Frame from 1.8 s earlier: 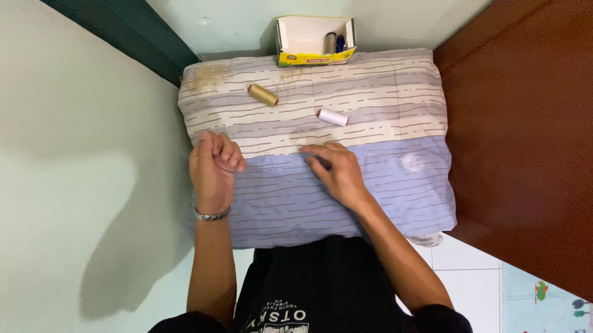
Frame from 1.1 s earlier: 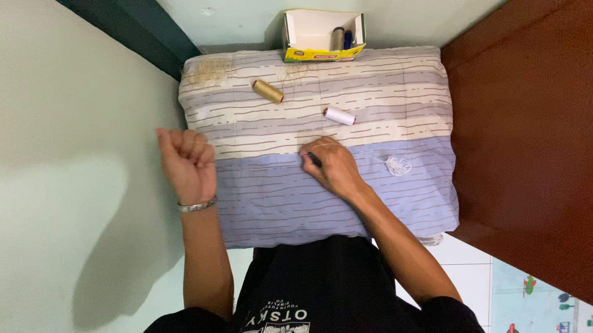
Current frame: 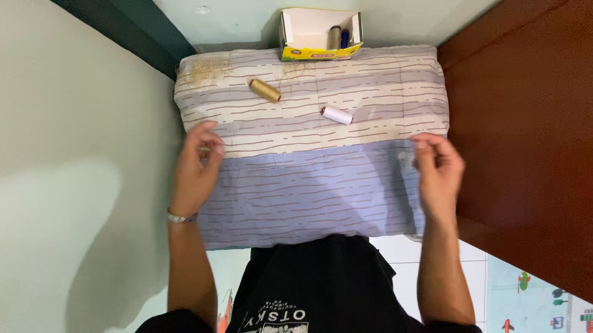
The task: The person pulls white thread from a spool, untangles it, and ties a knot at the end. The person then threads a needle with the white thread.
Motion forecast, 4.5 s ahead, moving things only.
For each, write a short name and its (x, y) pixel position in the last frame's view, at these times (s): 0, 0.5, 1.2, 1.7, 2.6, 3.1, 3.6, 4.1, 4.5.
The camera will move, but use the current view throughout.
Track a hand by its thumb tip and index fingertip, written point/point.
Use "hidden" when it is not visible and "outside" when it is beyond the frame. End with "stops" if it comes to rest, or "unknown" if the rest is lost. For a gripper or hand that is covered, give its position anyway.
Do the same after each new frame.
tangled white thread: (407, 159) (424, 160) (402, 154) (400, 141) (368, 146) (351, 149) (342, 151) (347, 140) (349, 152)
left hand: (222, 146)/(216, 127) (241, 192)/(275, 169) (360, 175)/(349, 140) (283, 137)/(279, 158) (184, 120)/(197, 141) (119, 140)/(144, 153) (117, 143)/(141, 155) (115, 145)/(141, 151) (134, 145)/(149, 159)
right hand: (419, 142)/(411, 141) (480, 145)/(460, 156) (431, 150)/(423, 153) (487, 122)/(474, 122) (472, 137)/(466, 129) (455, 138)/(458, 129) (444, 140)/(446, 132) (472, 139)/(469, 125) (457, 143)/(450, 135)

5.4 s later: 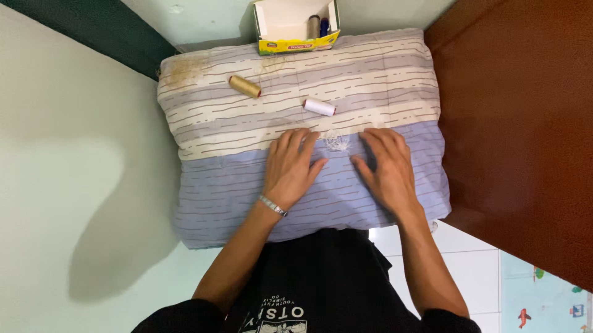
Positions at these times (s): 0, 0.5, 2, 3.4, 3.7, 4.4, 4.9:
tangled white thread: (336, 142) (340, 146) (268, 144) (292, 142) (288, 141) (288, 141) (294, 135)
left hand: (326, 162)/(316, 132) (326, 153)/(315, 160) (192, 127)/(190, 162) (185, 128)/(187, 155) (230, 139)/(221, 140) (281, 153)/(276, 135) (285, 141)/(281, 137)
right hand: (355, 161)/(363, 136) (363, 152)/(364, 150) (376, 145)/(390, 140) (438, 120)/(427, 133) (428, 129)/(439, 117) (296, 151)/(292, 131) (308, 139)/(308, 134)

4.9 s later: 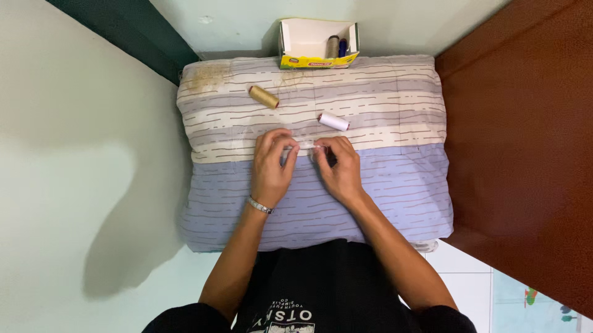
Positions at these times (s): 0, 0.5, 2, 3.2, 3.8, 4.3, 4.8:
tangled white thread: (307, 144) (312, 149) (317, 149) (313, 155) (314, 156) (316, 140) (334, 140)
left hand: (296, 149)/(293, 145) (310, 155)/(304, 144) (310, 152)/(308, 149) (312, 154)/(309, 152) (315, 158)/(310, 156) (267, 131)/(273, 136) (268, 131)/(275, 135)
right hand: (318, 149)/(319, 144) (321, 149)/(322, 146) (322, 152)/(329, 143) (316, 160)/(320, 154) (314, 162)/(320, 157) (357, 146)/(356, 147) (384, 143)/(383, 144)

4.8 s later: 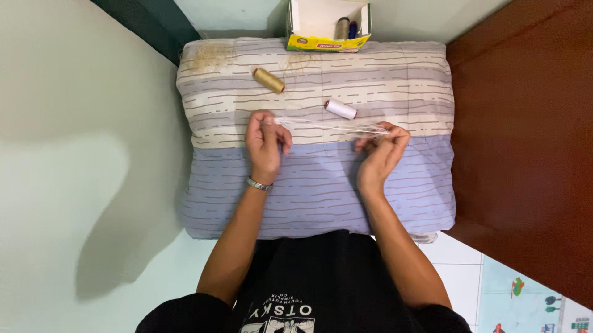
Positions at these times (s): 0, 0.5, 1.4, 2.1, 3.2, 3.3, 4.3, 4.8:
tangled white thread: (338, 129) (408, 139) (500, 149) (529, 156) (484, 144) (486, 144) (519, 140) (531, 140)
left hand: (268, 117)/(275, 121) (274, 119)/(279, 124) (283, 120)/(286, 124) (279, 128)/(271, 132) (397, 199)/(400, 162) (400, 200)/(402, 175) (208, 134)/(221, 156) (221, 135)/(230, 139)
right hand: (389, 133)/(388, 134) (431, 139)/(431, 140) (533, 152)/(525, 156) (561, 161)/(566, 160) (512, 150)/(513, 155) (512, 150)/(513, 155) (524, 153)/(524, 151) (529, 153)/(547, 154)

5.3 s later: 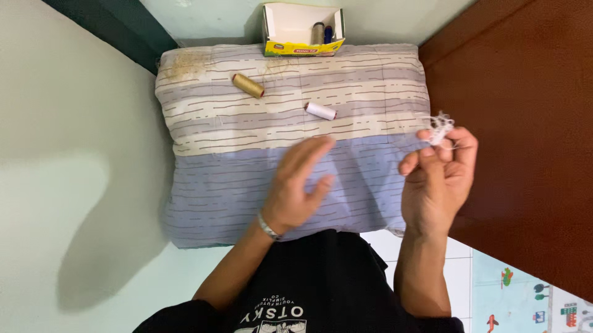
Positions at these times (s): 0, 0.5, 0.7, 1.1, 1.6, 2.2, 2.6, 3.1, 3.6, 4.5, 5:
tangled white thread: (439, 130) (414, 136) (393, 145) (304, 152) (318, 149) (330, 145) (334, 150) (324, 151) (324, 151) (408, 124) (407, 128)
left hand: (335, 176)/(332, 141) (348, 186)/(330, 200) (321, 178)/(321, 196) (168, 129)/(186, 155) (156, 129)/(177, 154) (155, 128)/(176, 151) (145, 128)/(167, 151) (193, 127)/(207, 145) (207, 133)/(218, 149) (153, 142)/(169, 153) (145, 145)/(160, 157)
right hand: (426, 147)/(450, 133) (407, 146)/(426, 133) (398, 152)/(415, 135) (435, 152)/(449, 134) (457, 154)/(462, 144) (477, 158)/(499, 139) (452, 149)/(471, 128) (422, 146)/(425, 142) (341, 151)/(335, 134) (471, 116)/(471, 119) (513, 124)/(511, 123)

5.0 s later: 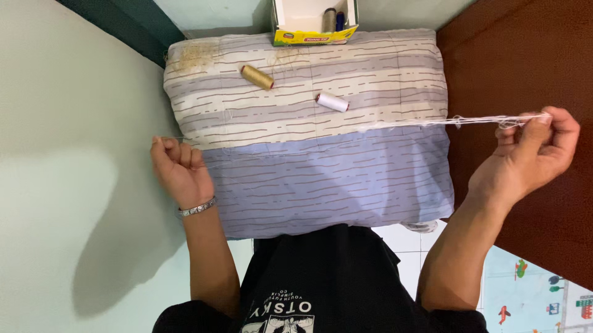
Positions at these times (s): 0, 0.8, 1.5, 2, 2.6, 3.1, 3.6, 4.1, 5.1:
tangled white thread: (426, 123) (348, 142) (319, 145) (316, 147) (328, 148) (328, 146) (315, 145) (334, 142) (405, 143)
left hand: (154, 138)/(169, 151) (109, 160)/(128, 163) (99, 158)/(126, 163) (99, 162)/(128, 171) (96, 158)/(122, 164) (97, 160)/(123, 165) (115, 150)/(142, 161) (94, 163)/(121, 170) (101, 158)/(124, 159)
right hand: (539, 119)/(537, 118) (482, 124)/(478, 124) (401, 134)/(403, 125) (318, 148)/(320, 143) (456, 130)/(457, 132) (458, 132)/(457, 128) (331, 152)/(331, 137) (351, 143)/(354, 143) (461, 139)/(457, 139)

